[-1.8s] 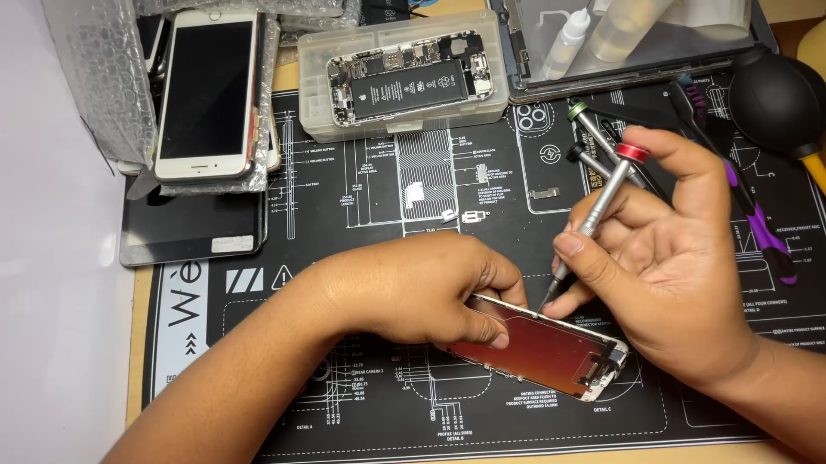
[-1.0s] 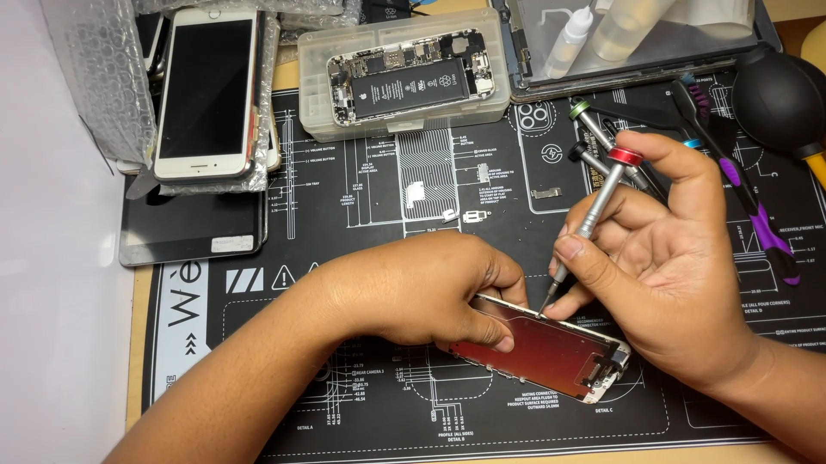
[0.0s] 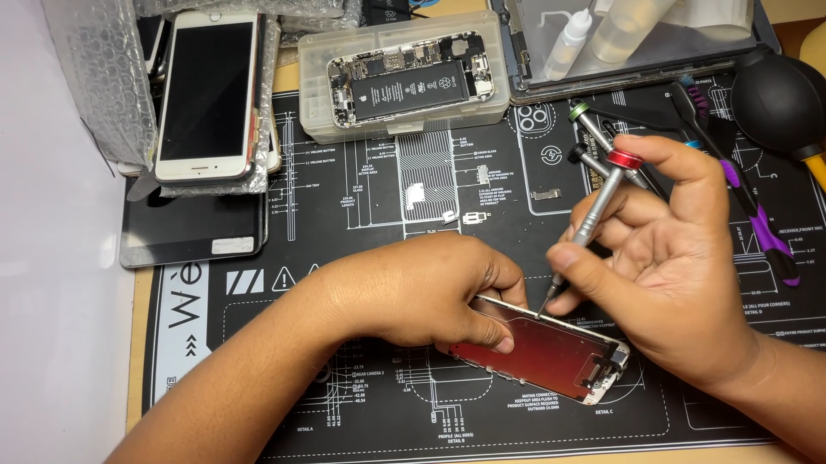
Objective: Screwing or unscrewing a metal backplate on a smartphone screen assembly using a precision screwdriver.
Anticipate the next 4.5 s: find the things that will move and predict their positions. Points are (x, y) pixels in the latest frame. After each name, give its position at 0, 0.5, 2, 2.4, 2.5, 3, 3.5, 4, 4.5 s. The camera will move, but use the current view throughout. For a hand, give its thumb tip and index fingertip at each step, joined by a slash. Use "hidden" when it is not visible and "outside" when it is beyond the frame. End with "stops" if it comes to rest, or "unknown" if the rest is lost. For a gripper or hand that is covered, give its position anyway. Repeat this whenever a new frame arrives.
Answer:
white phone screen assembly with metal backplate: (533, 347) (533, 346) (531, 346) (531, 345) (529, 344) (529, 343) (527, 342) (491, 343) (479, 335)
silver precision screwdriver with red cap: (586, 229) (589, 231) (623, 169) (621, 163) (619, 163) (616, 162) (615, 162) (622, 175) (594, 215)
left hand: (505, 346)/(507, 335) (507, 347)/(508, 336) (505, 347)/(507, 339) (504, 348)/(506, 337) (502, 346)/(507, 338) (506, 348)/(505, 337) (500, 344)/(505, 336) (451, 342)/(485, 346) (484, 347)/(465, 331)
right hand: (560, 260)/(626, 150) (576, 245)/(631, 155) (612, 178)/(687, 107) (611, 166)/(687, 98) (608, 166)/(686, 98) (605, 166)/(681, 98) (605, 166)/(678, 97) (603, 180)/(694, 101) (573, 223)/(635, 134)

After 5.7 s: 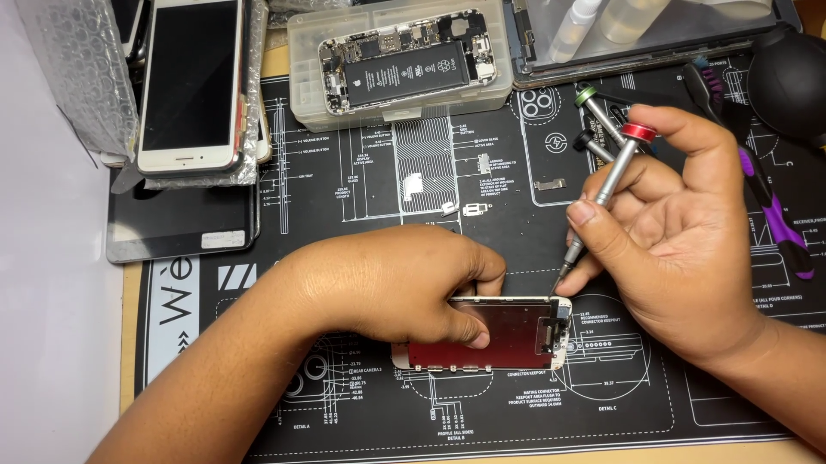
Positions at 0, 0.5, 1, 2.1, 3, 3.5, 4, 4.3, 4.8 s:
white phone screen assembly with metal backplate: (481, 333) (481, 333) (482, 334) (483, 335) (485, 336) (480, 334) (536, 142) (412, 49) (407, 49)
silver precision screwdriver with red cap: (599, 208) (597, 206) (591, 207) (580, 211) (579, 213) (614, 190) (623, 151) (611, 154) (616, 154)
left hand: (488, 345)/(468, 326) (487, 346)/(469, 324) (486, 346)/(469, 323) (488, 349)/(467, 321) (481, 341)/(470, 324) (485, 344)/(465, 323) (503, 159)/(528, 126) (427, 86)/(416, 51) (430, 94)/(407, 55)
right hand: (575, 215)/(636, 119) (574, 214)/(635, 118) (570, 218)/(624, 116) (580, 207)/(602, 122) (580, 213)/(598, 126) (603, 198)/(669, 99) (619, 159)/(703, 80) (608, 160)/(678, 86) (610, 156)/(685, 85)

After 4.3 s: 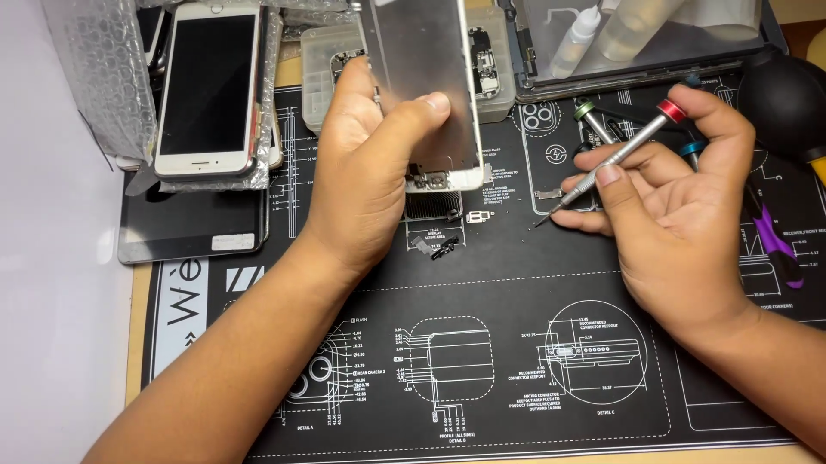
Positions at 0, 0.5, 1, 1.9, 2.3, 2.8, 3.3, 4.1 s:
white phone screen assembly with metal backplate: (421, 64) (415, 64) (408, 65) (407, 63) (408, 64) (408, 66) (474, 119) (490, 138)
silver precision screwdriver with red cap: (607, 165) (611, 165) (614, 163) (615, 168) (613, 169) (615, 169) (694, 149) (676, 163)
left hand: (434, 98)/(424, 66) (436, 106)/(416, 69) (431, 102)/(410, 66) (431, 104)/(407, 71) (431, 104)/(411, 68) (446, 110)/(417, 66) (524, 185)/(466, 128) (539, 200)/(489, 143)
right hand: (603, 171)/(668, 102) (606, 167)/(674, 101) (607, 166)/(677, 99) (600, 171)/(680, 101) (598, 171)/(674, 101) (600, 168)/(680, 101) (704, 140)/(788, 138) (677, 151)/(816, 97)

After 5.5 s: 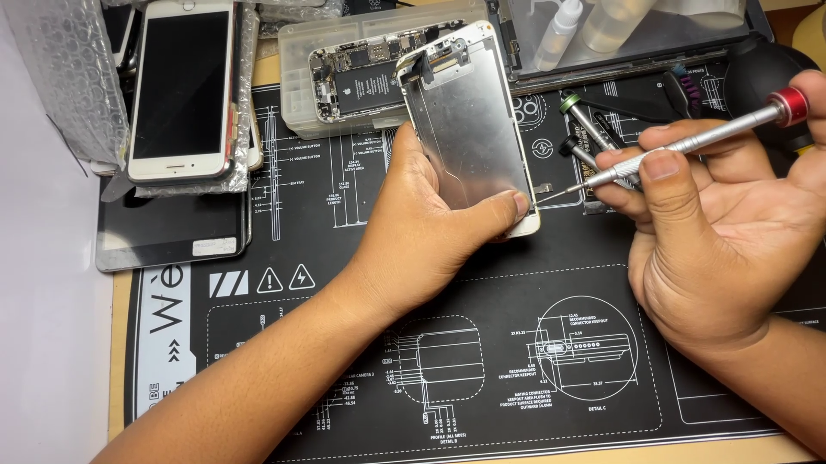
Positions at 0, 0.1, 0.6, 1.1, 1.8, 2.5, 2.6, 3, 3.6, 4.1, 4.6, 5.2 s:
left hand: (520, 198)/(474, 128) (522, 198)/(473, 129) (524, 199)/(470, 139) (524, 195)/(463, 137) (522, 187)/(461, 135) (523, 185)/(452, 147) stops
right hand: (660, 143)/(796, 87) (658, 144)/(797, 85) (660, 140)/(794, 88) (665, 150)/(798, 90) (659, 151)/(809, 87) (665, 144)/(804, 100) (666, 139)/(807, 92) (673, 134)/(804, 91) (676, 136)/(811, 89) (686, 140)/(805, 84) (671, 135)/(796, 91) (668, 140)/(800, 92)

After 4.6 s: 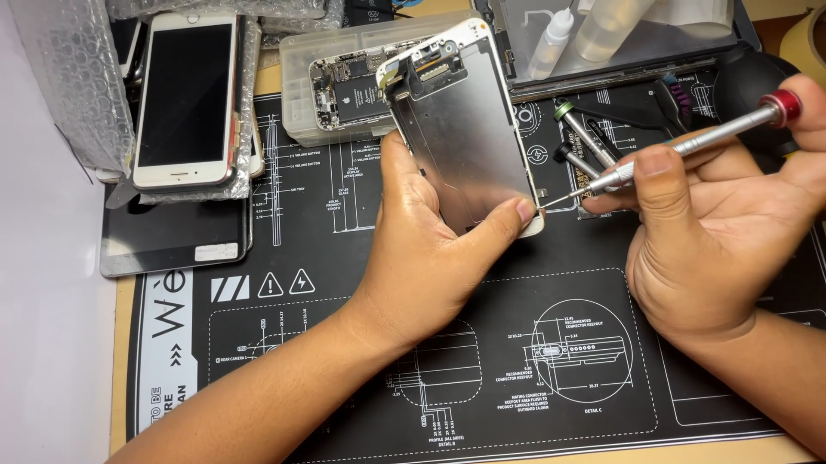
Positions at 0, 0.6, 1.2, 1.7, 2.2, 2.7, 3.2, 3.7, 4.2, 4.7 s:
white phone screen assembly with metal backplate: (465, 135) (459, 132) (460, 133) (360, 101) (369, 102) (370, 104) (372, 108) (408, 127) (387, 129) (455, 158)
silver precision screwdriver with red cap: (656, 159) (654, 158) (653, 157) (578, 165) (575, 168) (582, 164) (580, 165) (640, 142) (664, 137) (673, 136)
left hand: (526, 200)/(453, 161) (520, 197)/(449, 160) (521, 199)/(448, 164) (444, 137)/(362, 119) (451, 139)/(371, 120) (451, 141)/(371, 116) (453, 141)/(371, 109) (441, 134)/(395, 89) (407, 130)/(363, 89) (497, 179)/(443, 121)
right hand: (659, 141)/(775, 100) (656, 146)/(780, 100) (644, 151)/(778, 93) (567, 177)/(632, 99) (562, 180)/(629, 103) (567, 172)/(636, 99) (564, 173)/(633, 97) (631, 142)/(749, 72) (654, 127)/(784, 67) (667, 129)/(772, 84)

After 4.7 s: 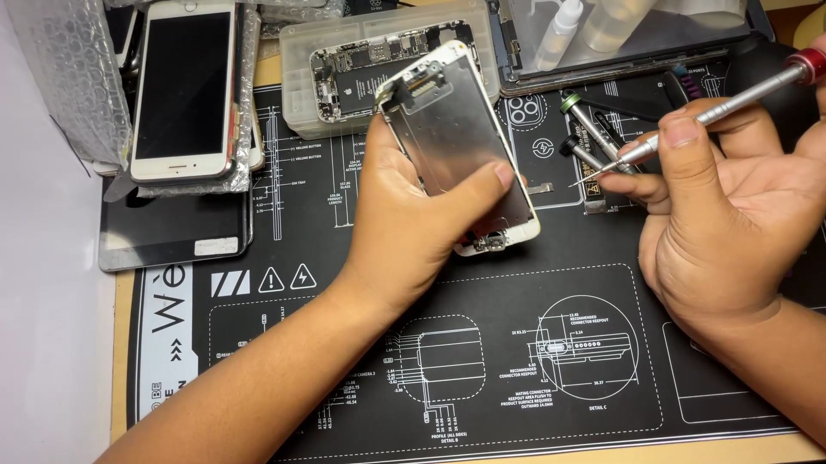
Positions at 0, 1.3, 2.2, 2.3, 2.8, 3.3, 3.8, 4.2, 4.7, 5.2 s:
white phone screen assembly with metal backplate: (460, 151) (486, 173) (483, 172) (484, 172) (483, 172) (484, 172) (483, 172) stops
silver precision screwdriver with red cap: (684, 129) (669, 151) stops
left hand: (504, 172)/(448, 112) (528, 202)/(475, 138) (525, 198)/(472, 136) (526, 199)/(472, 136) (527, 200)/(471, 128) (526, 199)/(471, 128) (526, 196)/(471, 126) (526, 194)/(472, 135) (525, 193)/(467, 144) (521, 188)/(468, 126)
right hand: (679, 121)/(789, 74) (653, 149)/(821, 78) (653, 149)/(774, 127) (653, 149)/(777, 123) (655, 148)/(774, 124) (655, 149)/(773, 134) (652, 151)/(761, 137) (662, 152)/(768, 125) (657, 153)/(791, 105) (661, 151)/(787, 116)

